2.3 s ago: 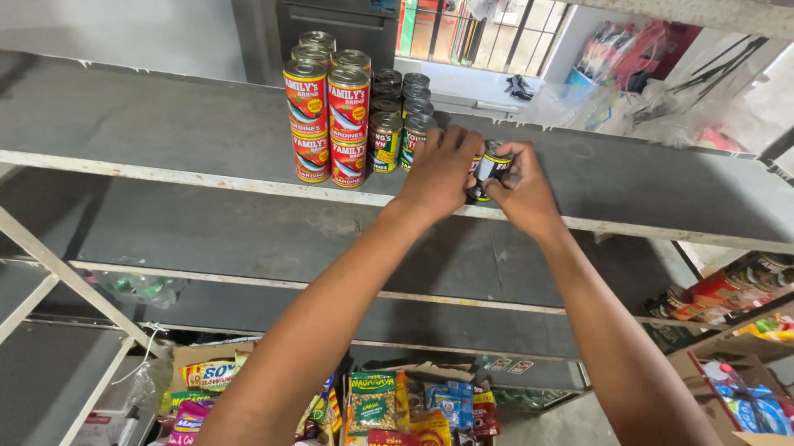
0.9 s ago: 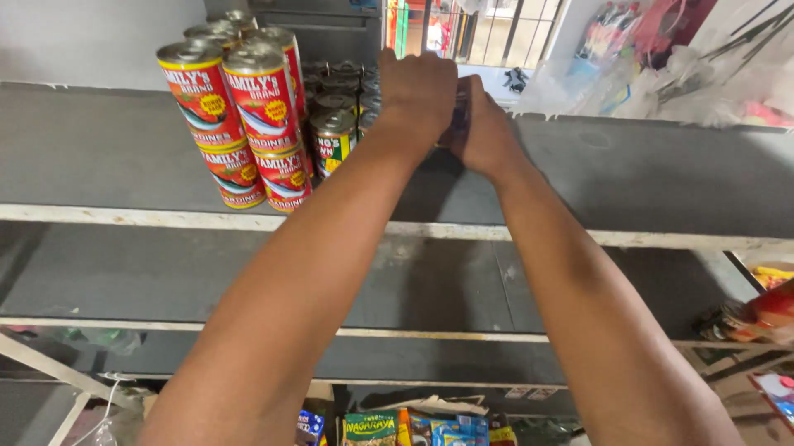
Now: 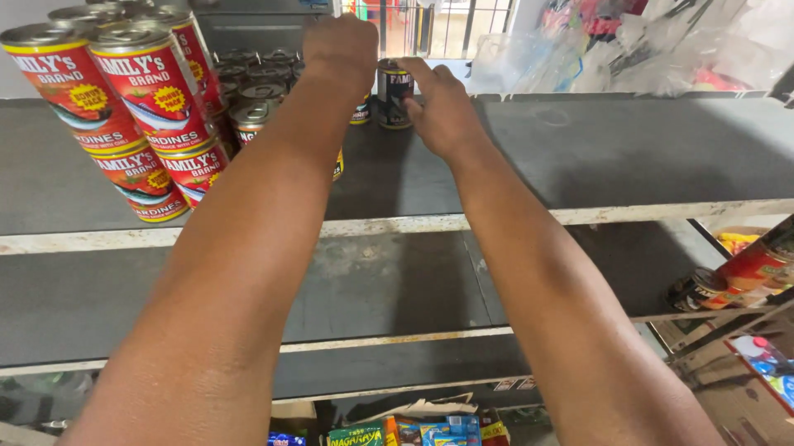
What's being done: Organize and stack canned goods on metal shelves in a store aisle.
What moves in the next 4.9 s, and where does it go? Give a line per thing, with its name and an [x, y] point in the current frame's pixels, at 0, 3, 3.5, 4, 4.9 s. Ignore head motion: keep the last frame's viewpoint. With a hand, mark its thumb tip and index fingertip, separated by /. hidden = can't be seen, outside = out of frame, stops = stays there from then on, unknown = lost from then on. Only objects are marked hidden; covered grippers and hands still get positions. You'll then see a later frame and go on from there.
black Family's sardine can: [396, 94] [393, 91] [384, 85] [385, 85] [379, 81]
left hand: [357, 77]/[358, 52] [359, 68]/[352, 45] [352, 67]/[347, 47] [354, 68]/[347, 51] [342, 74]/[341, 46]
right hand: [409, 103]/[404, 62] [395, 104]/[406, 56] [400, 102]/[394, 51] [403, 104]/[399, 44] [400, 114]/[395, 93]

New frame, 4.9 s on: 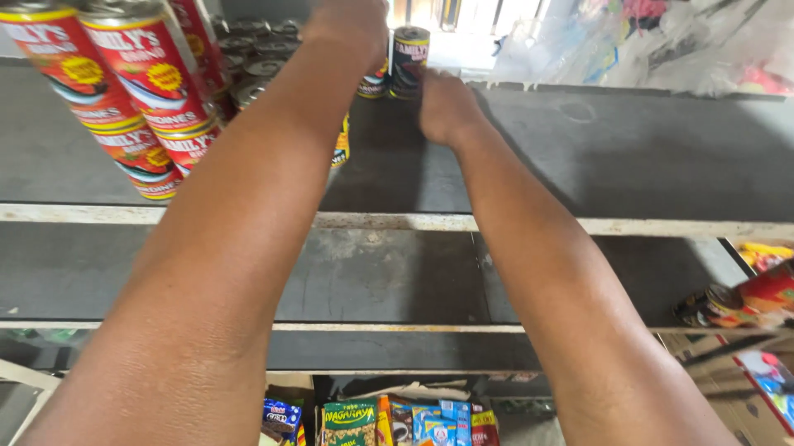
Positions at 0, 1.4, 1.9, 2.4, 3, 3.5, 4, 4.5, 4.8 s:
black Family's sardine can: [376, 77] hidden hidden hidden hidden hidden [393, 63] stops
black Family's sardine can: hidden hidden hidden hidden hidden hidden outside [126, 138] [411, 168]
black Family's sardine can: hidden hidden hidden hidden hidden hidden outside [272, 186] [487, 191]
left hand: [371, 52]/[372, 22] outside unknown

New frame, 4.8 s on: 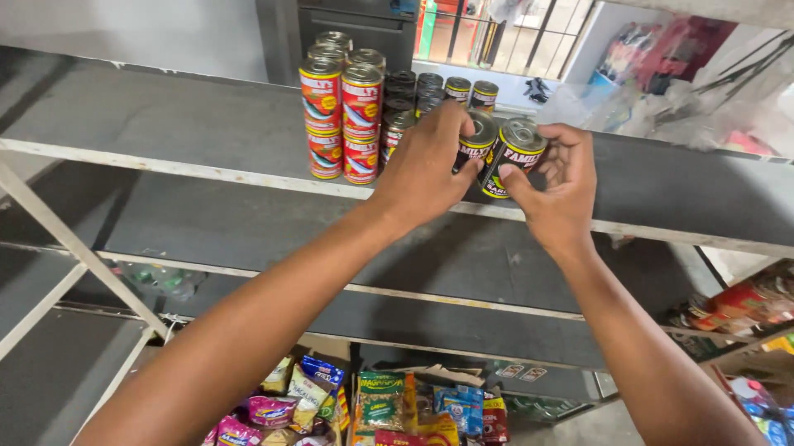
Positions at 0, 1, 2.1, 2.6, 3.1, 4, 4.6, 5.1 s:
black Family's sardine can: [473, 144] [471, 155] [449, 128] [444, 125] stops
black Family's sardine can: [512, 160] [497, 152] [474, 122] stops
left hand: [475, 163]/[461, 128] [472, 137]/[481, 124] [459, 93]/[460, 91] [450, 98]/[453, 90] [451, 96]/[452, 96] [445, 97]/[452, 97] stops
right hand: [504, 166]/[541, 128] [502, 157]/[513, 137] [475, 123]/[486, 108] [478, 121]/[485, 102] [476, 123]/[486, 101] [482, 122]/[492, 101] stops

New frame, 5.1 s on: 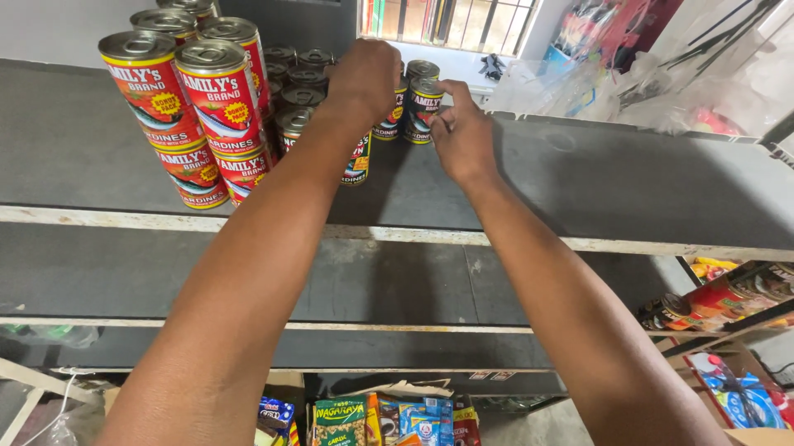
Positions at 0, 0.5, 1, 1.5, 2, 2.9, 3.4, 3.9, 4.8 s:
left hand: [383, 86]/[392, 83] [385, 91]/[391, 85] [384, 89]/[391, 85] [395, 86]/[385, 75] [374, 128]/[381, 80] [347, 311]/[353, 273] outside unknown
right hand: [434, 120]/[440, 85] [430, 118]/[443, 84] [432, 123]/[436, 86] [434, 124]/[446, 83] [435, 123]/[451, 84] [446, 121]/[460, 89] [364, 204]/[373, 181] outside unknown

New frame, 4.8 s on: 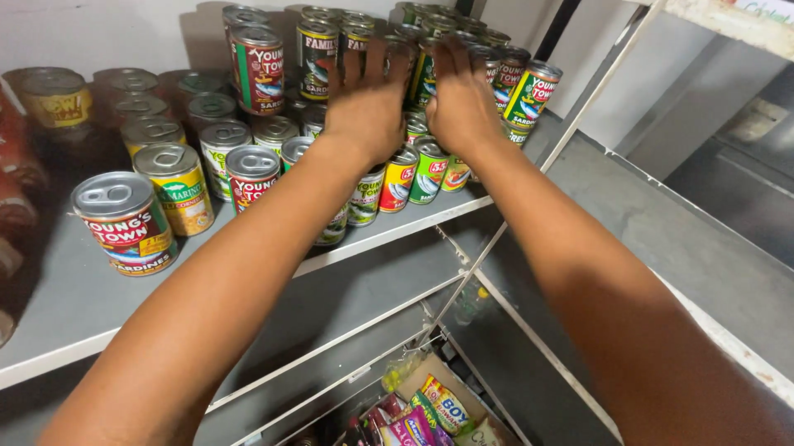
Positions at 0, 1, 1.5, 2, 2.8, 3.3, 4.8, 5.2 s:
red Young's Town sardine can: [395, 68] [415, 72] hidden hidden outside outside outside outside
green Young's Town sardine can: [427, 74] [451, 93] [466, 104] [604, 136] outside outside outside outside
left hand: [395, 118]/[402, 52] [413, 101]/[420, 55] [415, 118]/[427, 95] [552, 156]/[560, 140] outside outside outside outside
right hand: [436, 102]/[435, 45] [454, 114]/[473, 105] [461, 130]/[483, 127] [614, 160]/[651, 167] outside outside outside outside

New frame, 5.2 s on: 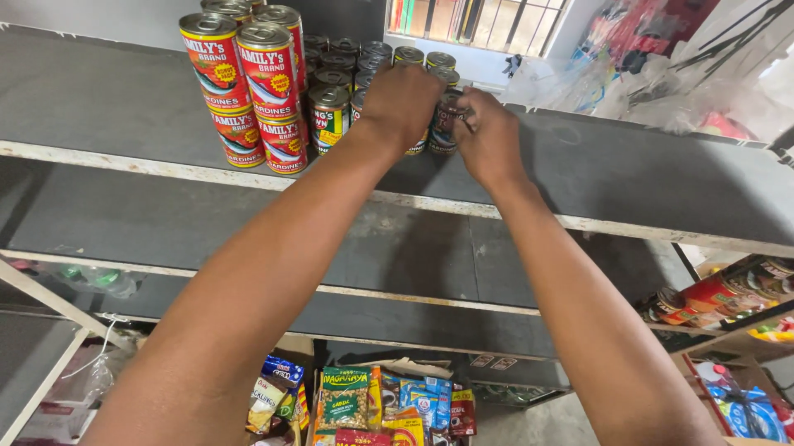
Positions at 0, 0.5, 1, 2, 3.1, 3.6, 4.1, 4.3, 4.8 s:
red Young's Town sardine can: [417, 136] [413, 128] [413, 124] [414, 119] [402, 118] [402, 118] hidden hidden hidden
left hand: [422, 104]/[433, 96] [419, 94]/[423, 88] [415, 94]/[419, 91] [411, 107]/[421, 83] [394, 258]/[416, 216] [66, 417]/[62, 364] outside unknown
right hand: [457, 123]/[460, 95] [451, 118]/[452, 97] [447, 117]/[451, 97] [447, 119]/[451, 89] [464, 108]/[481, 83] [260, 198]/[271, 198] outside unknown

